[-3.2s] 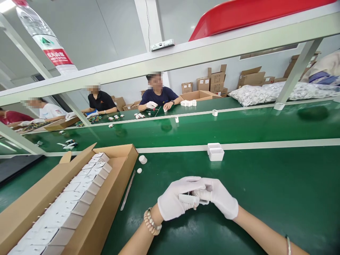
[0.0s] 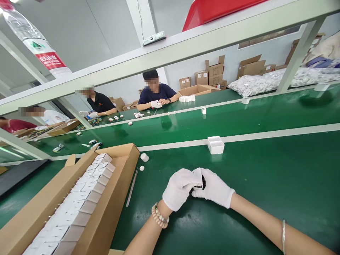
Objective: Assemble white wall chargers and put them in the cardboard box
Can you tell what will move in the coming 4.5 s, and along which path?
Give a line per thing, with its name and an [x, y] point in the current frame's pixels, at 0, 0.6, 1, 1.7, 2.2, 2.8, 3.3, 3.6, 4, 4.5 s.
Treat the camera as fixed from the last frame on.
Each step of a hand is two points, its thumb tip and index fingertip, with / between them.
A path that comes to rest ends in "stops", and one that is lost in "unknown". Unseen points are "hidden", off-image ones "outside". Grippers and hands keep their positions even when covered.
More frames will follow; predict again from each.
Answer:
left hand: [198, 181]/[204, 185] [206, 181]/[206, 183] [205, 184]/[206, 186] [202, 182]/[203, 186] [204, 183]/[204, 187] [201, 180]/[203, 186] [200, 178]/[200, 188] [198, 180]/[200, 185] stops
right hand: [194, 194]/[194, 182] [194, 194]/[195, 182] [195, 195]/[193, 179] [194, 194]/[194, 161] [194, 193]/[194, 163] [194, 192]/[195, 163] [194, 191]/[193, 163] [195, 192]/[188, 166] [193, 191]/[188, 166] [197, 191]/[186, 168]

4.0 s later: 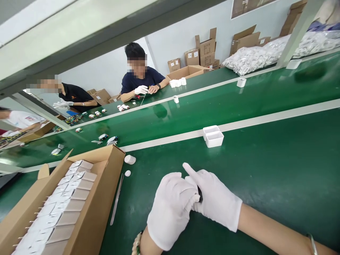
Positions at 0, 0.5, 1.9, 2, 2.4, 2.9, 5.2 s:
white wall charger: [193, 191] [194, 197] [201, 196] [199, 196] [198, 203] [204, 202] hidden
white charger shell: [214, 139] [214, 139] [214, 139] [214, 139] [214, 139] [214, 139] [205, 159]
left hand: [194, 193]/[198, 194] [195, 192]/[198, 203] [209, 213]/[197, 173] [208, 215]/[194, 173] [214, 250]/[199, 186] [230, 238]/[211, 191] unknown
right hand: [190, 200]/[182, 169] [194, 200]/[178, 172] [197, 175]/[185, 183] [196, 176]/[183, 183] [186, 211]/[181, 177] [191, 218]/[198, 166] [202, 182]/[205, 152]

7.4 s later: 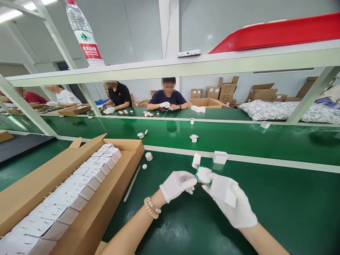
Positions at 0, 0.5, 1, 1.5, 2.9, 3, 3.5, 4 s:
white charger shell: [223, 191] [225, 208] [221, 226] [202, 198] [207, 200] stops
circuit board with plug cover: [203, 174] [198, 194] [191, 205] [194, 193] [202, 201] stops
left hand: [197, 179]/[198, 182] [195, 193]/[208, 189] [188, 227]/[199, 196] [205, 213]/[204, 181] [213, 216]/[215, 189] [214, 216]/[215, 189] [215, 214]/[215, 187] [220, 215]/[217, 195]
right hand: [229, 181]/[211, 176] [237, 201]/[204, 198] outside/[201, 215] [192, 211]/[193, 186] [197, 211]/[198, 185] [197, 210]/[198, 185] stops

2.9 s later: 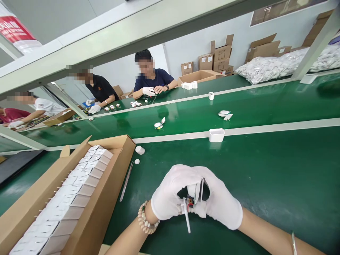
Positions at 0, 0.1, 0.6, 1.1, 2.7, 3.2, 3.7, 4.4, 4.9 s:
white charger shell: [201, 191] [201, 191] [201, 190] [201, 192] [198, 179] [200, 188] [203, 191] stops
circuit board with plug cover: [193, 196] [193, 195] [192, 195] [192, 196] [193, 182] [195, 193] [202, 192] [202, 192] [201, 195]
circuit board with plug cover: [159, 125] [159, 125] [159, 125] [159, 125] [159, 125] [195, 127] [190, 151] stops
left hand: [206, 214]/[205, 183] [206, 215]/[205, 183] [207, 212]/[204, 182] [211, 216]/[208, 191] [192, 125]/[188, 118] [197, 135]/[194, 127] [187, 160]/[183, 146] [190, 199]/[207, 175] [189, 202]/[205, 177]
right hand: [191, 204]/[189, 176] [191, 202]/[189, 176] [193, 203]/[190, 176] [193, 202]/[189, 176] [192, 192]/[191, 166] [197, 192]/[193, 168] [193, 200]/[194, 173] [194, 198]/[196, 172] [197, 196]/[203, 166]

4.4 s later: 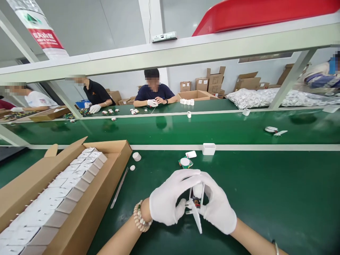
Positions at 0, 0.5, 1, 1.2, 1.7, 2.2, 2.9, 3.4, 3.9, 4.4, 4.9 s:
circuit board with plug cover: [197, 196] [196, 199] [195, 201] [196, 206] [195, 207] [198, 200] [201, 215] [201, 209] [198, 203] [189, 200] [189, 193]
left hand: [186, 204]/[202, 179] [185, 207]/[201, 182] [197, 220]/[210, 192] [199, 218]/[217, 204] [191, 207]/[209, 206] [205, 198]/[210, 187] [201, 202]/[205, 181] [198, 199]/[204, 181] [200, 200]/[199, 174] [201, 208]/[199, 173] [201, 194]/[197, 170]
right hand: [189, 203]/[192, 178] [192, 202]/[199, 173] [190, 208]/[196, 172] [191, 210]/[197, 176] [190, 209]/[196, 176] [193, 206]/[195, 171] [197, 205]/[188, 168] [194, 194]/[189, 168] [194, 186]/[190, 167] [189, 206]/[179, 189] [190, 192]/[186, 179]

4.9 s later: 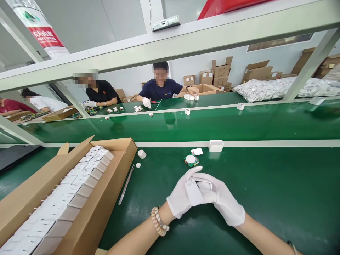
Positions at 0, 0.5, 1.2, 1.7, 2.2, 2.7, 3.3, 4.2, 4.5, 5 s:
white charger shell: [203, 188] [203, 188] [198, 184] [197, 182] [197, 185] [200, 191] [200, 196] [197, 191] [198, 184] [200, 181]
circuit board with plug cover: [195, 192] [195, 191] [195, 193] [198, 192] [197, 195] [195, 203] [194, 211] [200, 193] [206, 181] [200, 183]
left hand: [208, 194]/[203, 168] [211, 201]/[204, 167] [203, 187]/[201, 173] [199, 183]/[191, 185] [203, 188]/[197, 185] [198, 188]/[202, 180] [202, 191]/[203, 187] [211, 199]/[207, 195] [204, 191]/[197, 179] [196, 184]/[202, 174]
right hand: [196, 191]/[192, 177] [196, 189]/[192, 173] [203, 189]/[196, 174] [205, 181]/[201, 168] [204, 185]/[200, 169] [207, 184]/[197, 174] [204, 198]/[196, 171] [197, 193]/[188, 177] [197, 188]/[203, 181] [206, 172]/[195, 173]

